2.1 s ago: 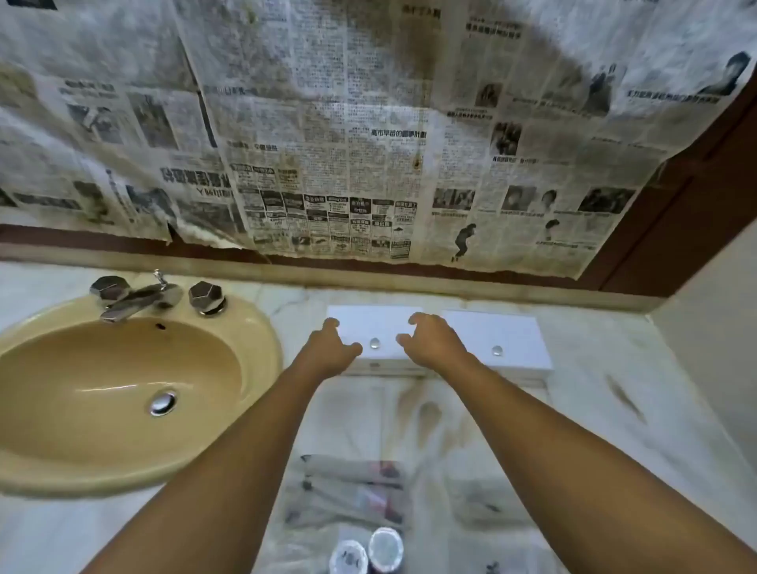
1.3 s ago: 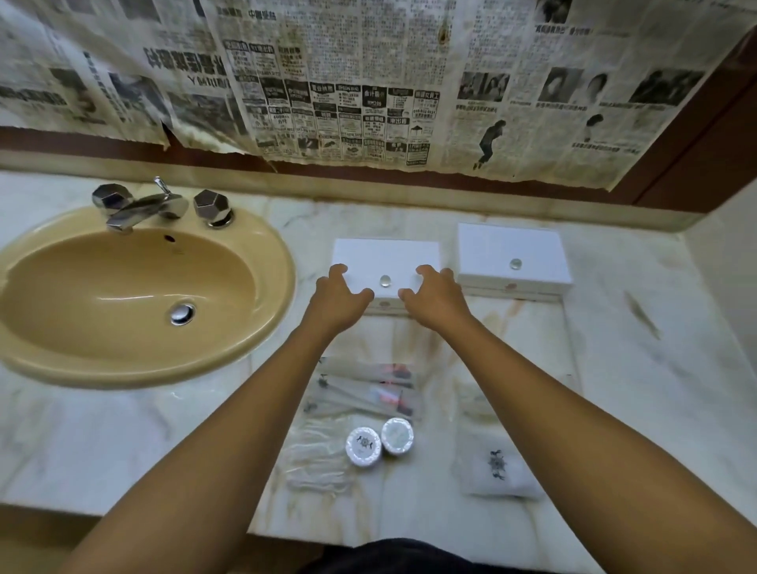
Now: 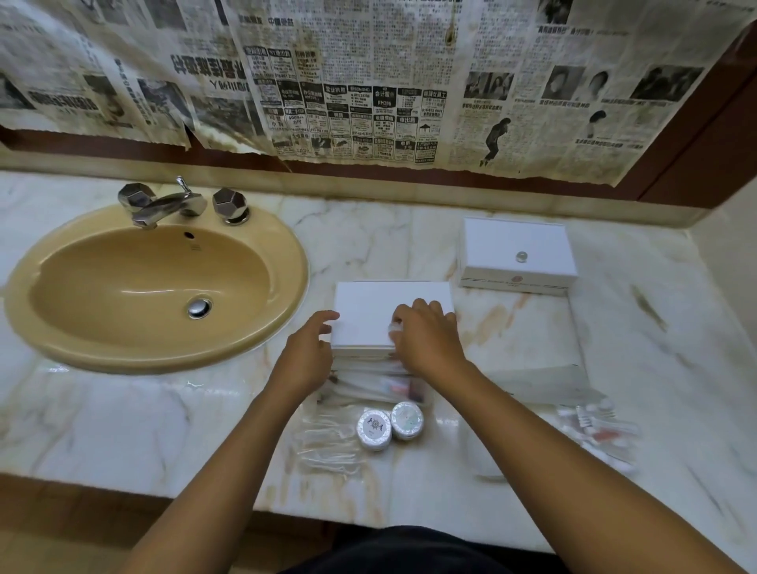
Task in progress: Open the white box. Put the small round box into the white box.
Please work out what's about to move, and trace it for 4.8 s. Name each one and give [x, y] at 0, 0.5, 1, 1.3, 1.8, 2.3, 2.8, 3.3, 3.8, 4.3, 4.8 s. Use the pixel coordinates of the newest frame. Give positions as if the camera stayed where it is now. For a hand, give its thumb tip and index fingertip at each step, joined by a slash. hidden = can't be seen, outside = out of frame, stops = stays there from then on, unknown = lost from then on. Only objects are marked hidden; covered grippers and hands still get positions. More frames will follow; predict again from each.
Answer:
white hinged box: [386, 316] [378, 316] [393, 295] stops
small round white box: [374, 428] [374, 428] [374, 428] [374, 428] [369, 428] [362, 350] [352, 346] stops
small round white box: hidden hidden hidden hidden hidden [373, 428] [373, 428] [373, 428] [373, 428] [366, 429] [355, 384]
left hand: [316, 342]/[336, 313] [339, 283]/[340, 281] [336, 257]/[338, 250] [334, 276]/[330, 267] [334, 306]/[339, 289] [335, 310]/[336, 294] [336, 315]/[337, 291] stops
right hand: [399, 324]/[396, 320] [399, 268]/[398, 252] [384, 319]/[383, 304] [378, 346]/[375, 327] [363, 441]/[349, 401] [345, 354]/[352, 329] [344, 326]/[359, 318] [351, 332]/[358, 329] [349, 345]/[346, 334] [357, 443]/[347, 400] [343, 391]/[345, 364]

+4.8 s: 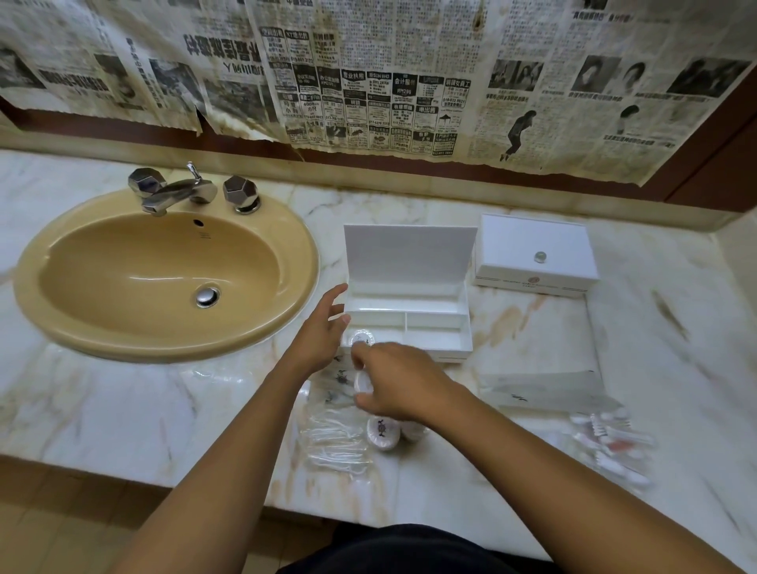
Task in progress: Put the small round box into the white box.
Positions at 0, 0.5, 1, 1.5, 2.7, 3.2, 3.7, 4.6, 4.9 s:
small round white box: [365, 383] [359, 329] [355, 335] [356, 336] [356, 336] [356, 336] hidden hidden hidden
small round white box: [382, 431] [382, 431] [382, 431] [382, 431] [369, 411] [364, 321] [355, 332] [359, 337] [359, 337]
right hand: [353, 390]/[356, 362] [353, 327]/[370, 323] [350, 330]/[366, 329] [359, 330]/[360, 321] [360, 411]/[358, 387] [356, 320]/[374, 315] [350, 326]/[365, 322] [360, 395]/[360, 385] [371, 425]/[365, 401]

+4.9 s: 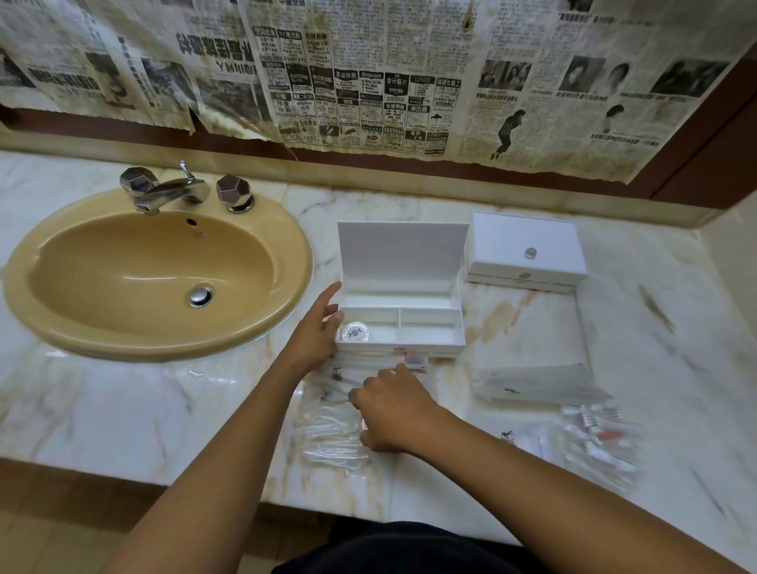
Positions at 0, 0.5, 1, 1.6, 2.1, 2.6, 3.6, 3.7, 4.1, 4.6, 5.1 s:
small round white box: [373, 424] [367, 419] [361, 315] [352, 329] [349, 332] [349, 332] [349, 332] [349, 332] hidden hidden hidden
small round white box: hidden hidden [377, 423] [377, 423] [377, 423] [371, 390] [357, 323] [357, 317] [351, 326] stops
right hand: [366, 419]/[359, 396] [361, 416]/[356, 392] [351, 316]/[365, 302] [347, 322]/[362, 320] [349, 324]/[358, 320] [363, 409]/[357, 392] [348, 321]/[360, 307] [350, 314]/[364, 303] [346, 317]/[361, 312] [357, 318]/[365, 317] [344, 364]/[341, 350]

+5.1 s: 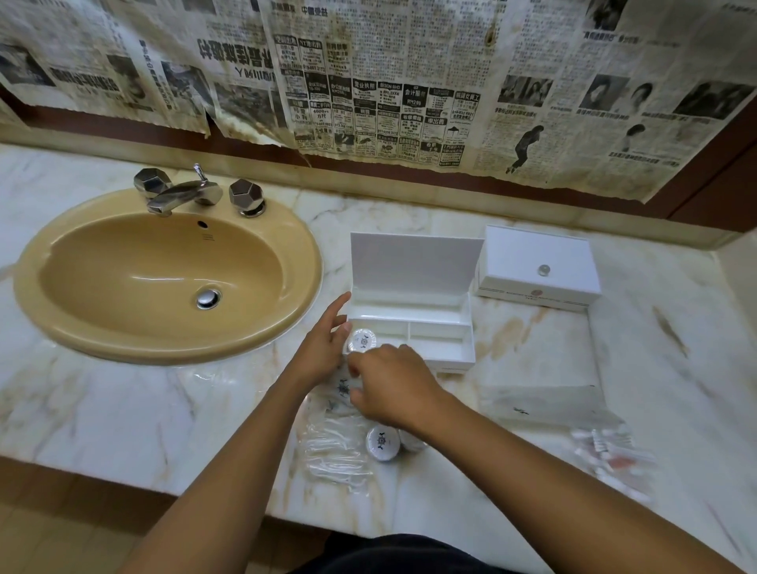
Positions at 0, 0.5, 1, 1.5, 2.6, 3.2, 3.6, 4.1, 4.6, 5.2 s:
small round white box: [382, 443] [374, 427] [367, 410] [362, 329] [360, 341] [360, 341] [360, 341] [360, 341] hidden hidden
small round white box: hidden hidden [382, 445] [382, 445] [382, 445] [369, 427] [360, 415] [363, 329] [362, 337] [362, 339]
right hand: [353, 378]/[349, 364] [376, 436]/[367, 412] [362, 409]/[358, 382] [350, 323]/[366, 306] [346, 382]/[344, 366] [375, 431]/[361, 415] [352, 411]/[345, 381] [354, 326]/[369, 309] [358, 328]/[370, 315] [378, 396]/[384, 373]

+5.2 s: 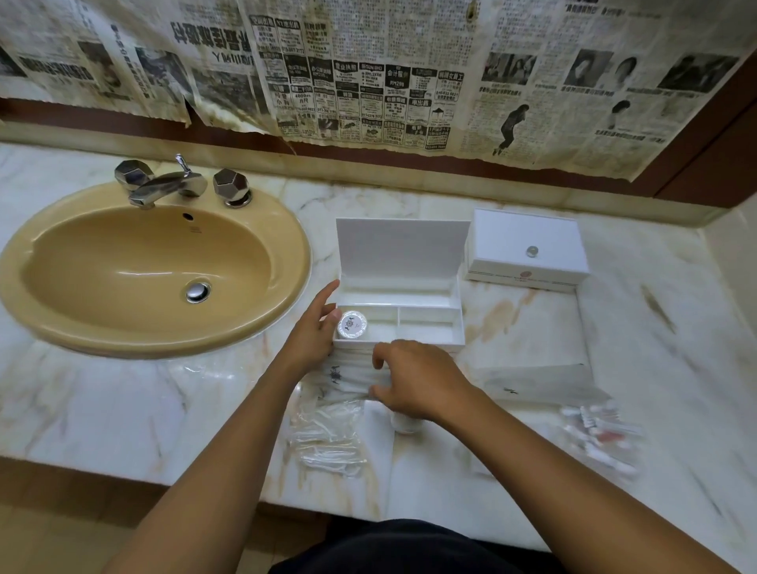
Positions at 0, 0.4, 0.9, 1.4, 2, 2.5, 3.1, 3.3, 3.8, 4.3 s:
small round white box: [407, 421] [403, 414] [390, 353] hidden hidden [383, 334] [383, 334] [383, 334] hidden hidden
small round white box: hidden hidden [408, 415] [408, 415] [408, 415] [408, 415] [401, 414] [401, 413] [379, 320] hidden
right hand: [368, 380]/[373, 358] [395, 420]/[387, 390] [379, 361]/[376, 336] [371, 324]/[378, 314] [377, 327]/[380, 322] [379, 327]/[373, 313] [399, 425]/[384, 395] [401, 418]/[386, 396] [368, 327]/[368, 303] [372, 324]/[378, 317]

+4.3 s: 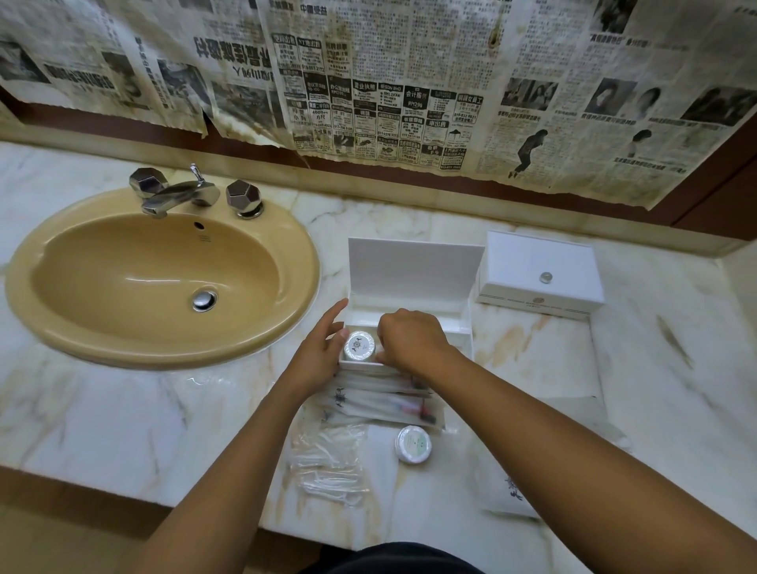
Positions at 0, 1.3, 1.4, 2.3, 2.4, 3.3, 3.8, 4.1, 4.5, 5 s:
small round white box: [413, 444] [413, 444] [406, 443] [387, 340] [387, 340] [389, 348] [391, 357] [391, 357] hidden hidden
small round white box: hidden hidden hidden [412, 446] [412, 446] [412, 446] [412, 446] [400, 416] [384, 373] [386, 361]
right hand: [380, 346]/[386, 339] [391, 450]/[379, 408] [401, 463]/[382, 414] [379, 344]/[385, 328] [375, 347]/[386, 333] [379, 348]/[380, 347] [392, 440]/[386, 410] [409, 447]/[387, 427] [375, 377]/[370, 357] [375, 345]/[387, 335]

